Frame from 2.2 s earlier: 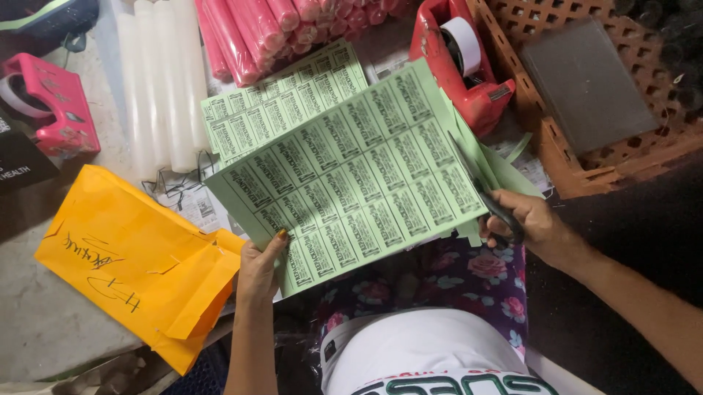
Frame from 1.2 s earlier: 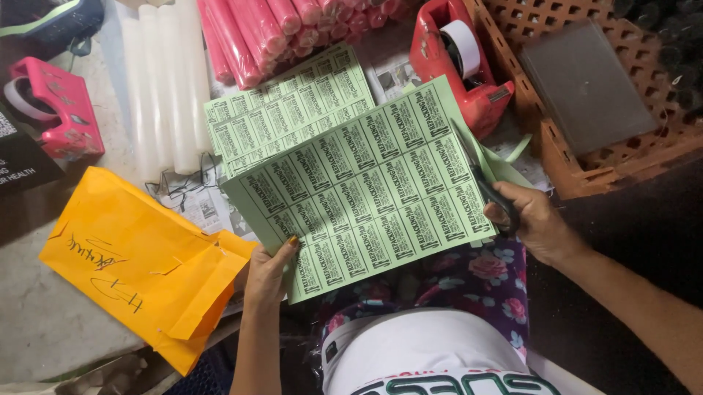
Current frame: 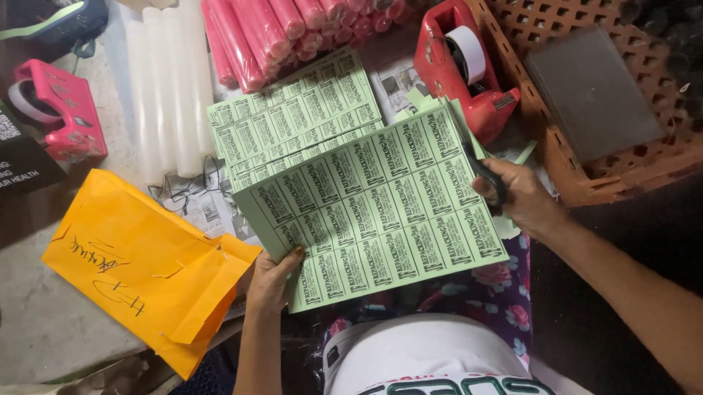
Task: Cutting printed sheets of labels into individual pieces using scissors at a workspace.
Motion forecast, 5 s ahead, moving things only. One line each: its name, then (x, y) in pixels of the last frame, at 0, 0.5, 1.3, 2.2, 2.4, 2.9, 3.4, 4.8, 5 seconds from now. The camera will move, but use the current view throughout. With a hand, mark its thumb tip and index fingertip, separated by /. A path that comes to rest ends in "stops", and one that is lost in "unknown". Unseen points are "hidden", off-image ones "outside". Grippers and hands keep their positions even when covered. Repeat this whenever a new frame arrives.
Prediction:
black-handled scissors: (479, 167) (432, 121) (396, 106) (423, 156) (446, 173) (471, 218) (473, 214) (478, 213) (480, 210)
green printed label sheet: (373, 208) (366, 221) (302, 162) (309, 208) (306, 210) (307, 207) (326, 186) (342, 192) (346, 195)
left hand: (304, 248)/(301, 244) (291, 245)/(294, 244) (223, 292)/(275, 241) (288, 267)/(285, 269) (289, 267)/(283, 270) (276, 267)/(264, 271) (281, 246)/(249, 259) (291, 245)/(263, 243) (294, 247)/(270, 244)
right hand: (472, 179)/(473, 183) (422, 170)/(425, 106) (360, 133)/(381, 120) (412, 186)/(423, 163) (441, 204)/(445, 185) (485, 243)/(468, 221) (504, 229)/(466, 223) (490, 237)/(470, 222) (491, 232)/(472, 219)

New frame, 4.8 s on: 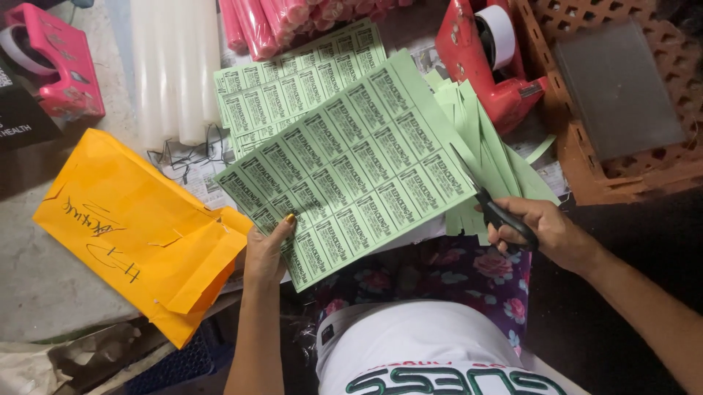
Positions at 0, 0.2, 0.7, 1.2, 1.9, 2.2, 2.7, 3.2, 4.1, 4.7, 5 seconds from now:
black-handled scissors: (489, 203) (491, 200) (491, 200) (495, 194) (496, 178) (496, 181) (495, 167) (494, 145) (491, 165) (483, 186) (454, 203)
green printed label sheet: (349, 172) (354, 176) (357, 179) (370, 187) (381, 195) (380, 195) (387, 200) (397, 199) (318, 109) (318, 104) (303, 129)
left hand: (295, 221)/(265, 218) (298, 224)/(272, 219) (301, 225)/(268, 224) (312, 229)/(311, 228) (316, 231)/(298, 224) (316, 231)/(287, 223) (323, 232)/(320, 225) (329, 221)/(328, 215) (266, 123)/(235, 127) (256, 122)/(248, 114) (243, 169)/(242, 156)
right hand: (500, 227)/(479, 212) (501, 223)/(481, 209) (504, 216)/(482, 216) (498, 221)/(490, 217) (501, 201)/(478, 193) (495, 205)/(482, 198) (484, 181)/(478, 175) (477, 150)/(475, 154) (484, 197)/(479, 179) (475, 222)/(473, 201) (433, 236)/(439, 213)

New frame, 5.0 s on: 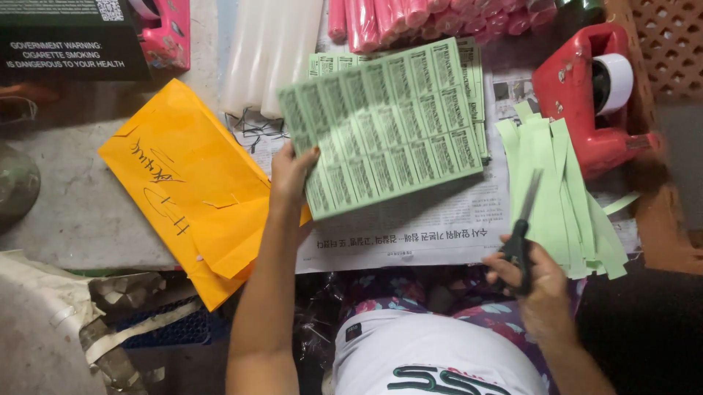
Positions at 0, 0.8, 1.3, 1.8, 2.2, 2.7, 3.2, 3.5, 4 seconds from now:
black-handled scissors: (521, 234) (455, 220) (470, 207) (515, 233) (496, 277) (449, 242) stops
green printed label sheet: (382, 128) (382, 195) (395, 192) (395, 189) (358, 130) (365, 136) (367, 136) (366, 136) (362, 141)
left hand: (317, 152)/(315, 140) (369, 250)/(365, 255) (340, 212)/(346, 215) (355, 221)/(356, 214) (332, 184)/(328, 188) stops
right hand: (493, 261)/(499, 240) (430, 237)/(445, 233) (448, 232)/(462, 225) (511, 269)/(511, 236) (511, 308)/(488, 282) (454, 276)/(442, 250) stops

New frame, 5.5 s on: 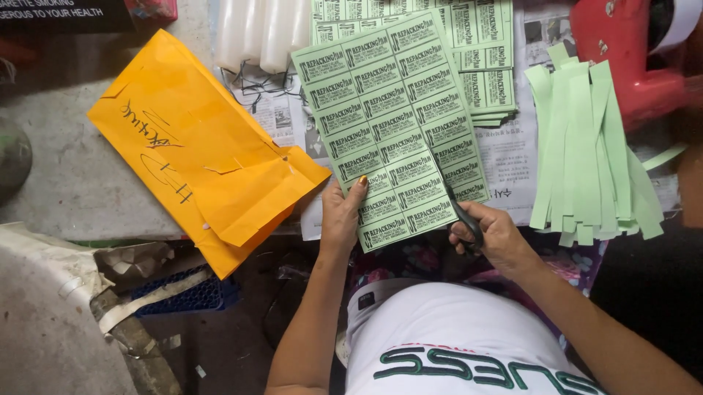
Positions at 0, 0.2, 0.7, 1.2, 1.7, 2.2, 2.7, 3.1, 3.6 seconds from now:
black-handled scissors: (455, 204) (452, 193) (448, 180) (447, 162) (443, 152) (439, 147) (438, 134) (440, 125) (439, 115)
green printed label sheet: (392, 129) (393, 131) (394, 132) (398, 132) (398, 143) (399, 146) (401, 153) (404, 161) (407, 167)
left hand: (363, 177)/(364, 171) (364, 179)/(367, 173) (367, 184)/(368, 178) (369, 185)/(372, 181) (372, 186)/(375, 185) (373, 186)/(376, 186) (373, 192)/(374, 194) (375, 198)/(376, 200) (376, 202)/(376, 204)
right hand: (450, 226)/(445, 215) (454, 215)/(444, 214) (449, 202)/(443, 196) (449, 180)/(442, 179) (443, 171)/(437, 174) (440, 167)/(435, 170) (438, 154)/(433, 156) (439, 143)/(435, 149) (438, 129)/(435, 138)

